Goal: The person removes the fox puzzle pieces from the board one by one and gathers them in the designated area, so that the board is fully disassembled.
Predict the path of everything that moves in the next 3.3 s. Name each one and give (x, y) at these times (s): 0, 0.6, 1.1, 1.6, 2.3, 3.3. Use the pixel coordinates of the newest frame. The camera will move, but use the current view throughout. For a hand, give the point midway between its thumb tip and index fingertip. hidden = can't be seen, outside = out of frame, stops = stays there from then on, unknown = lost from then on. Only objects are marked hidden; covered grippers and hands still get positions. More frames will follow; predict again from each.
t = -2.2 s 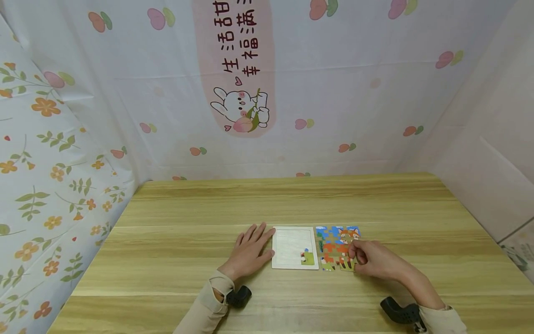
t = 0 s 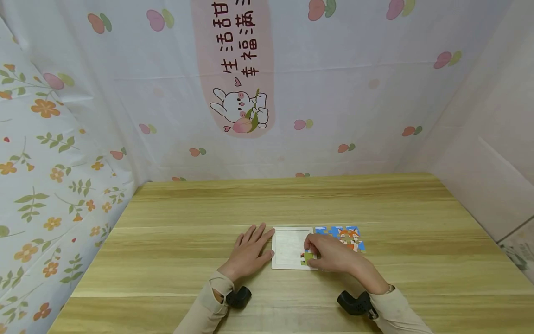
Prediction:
green corner puzzle piece: (307, 259) (308, 258) (308, 258) (310, 257) (353, 260) (367, 264)
right hand: (312, 258) (312, 258) (314, 260) (318, 258) (360, 261) (373, 265)

